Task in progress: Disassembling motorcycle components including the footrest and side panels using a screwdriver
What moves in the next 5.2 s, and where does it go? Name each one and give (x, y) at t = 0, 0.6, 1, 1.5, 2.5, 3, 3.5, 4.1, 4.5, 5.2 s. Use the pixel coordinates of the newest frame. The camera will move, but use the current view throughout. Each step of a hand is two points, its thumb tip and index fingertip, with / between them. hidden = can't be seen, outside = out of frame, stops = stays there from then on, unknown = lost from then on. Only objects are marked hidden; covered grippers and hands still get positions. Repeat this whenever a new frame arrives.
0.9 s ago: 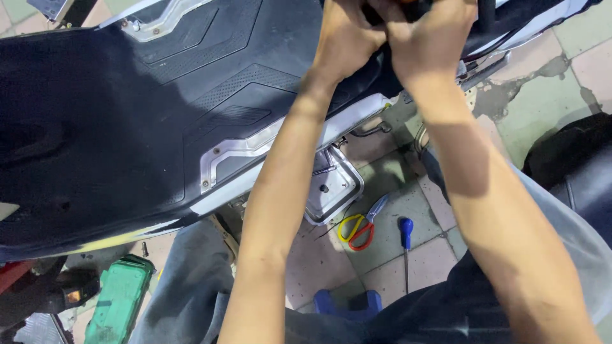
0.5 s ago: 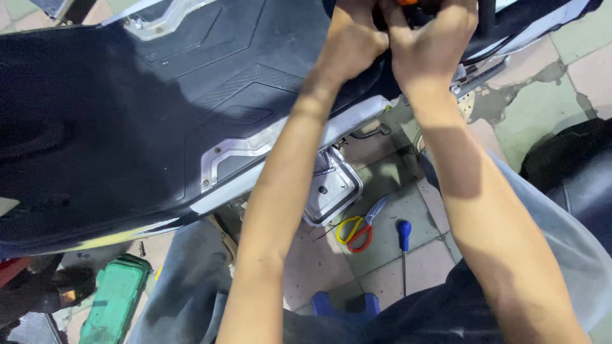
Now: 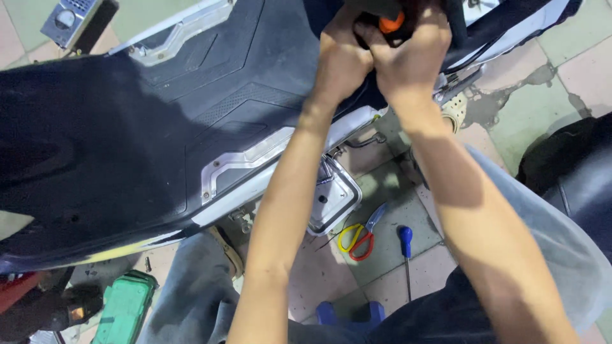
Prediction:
orange and black cordless screwdriver: (394, 28) (376, 24) (397, 25) (388, 13) hidden hidden hidden (350, 160) (324, 167) (328, 169)
left hand: (372, 42)/(379, 16) (362, 37)/(365, 13) (377, 50)/(374, 17) (373, 42)/(364, 10) (363, 44)/(349, 48) (354, 71)/(343, 69) (358, 153)/(356, 143) (320, 197)/(318, 186) (101, 232)/(85, 225) (69, 203)/(60, 210)
right hand: (361, 24)/(402, 8) (359, 30)/(395, 7) (381, 33)/(389, 23) (371, 25)/(380, 6) unknown

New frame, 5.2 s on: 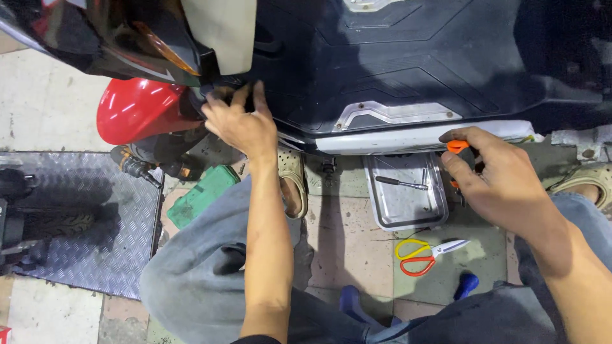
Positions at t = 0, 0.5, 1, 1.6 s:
orange and black cordless screwdriver: (462, 157) (473, 158) (483, 154) (465, 175)
left hand: (260, 81)/(251, 84) (253, 77)/(198, 91) (248, 83)/(205, 89) (246, 86)/(201, 85)
right hand: (447, 157)/(446, 141) (458, 158)/(459, 141) (468, 153)/(467, 135) (463, 182)/(458, 162)

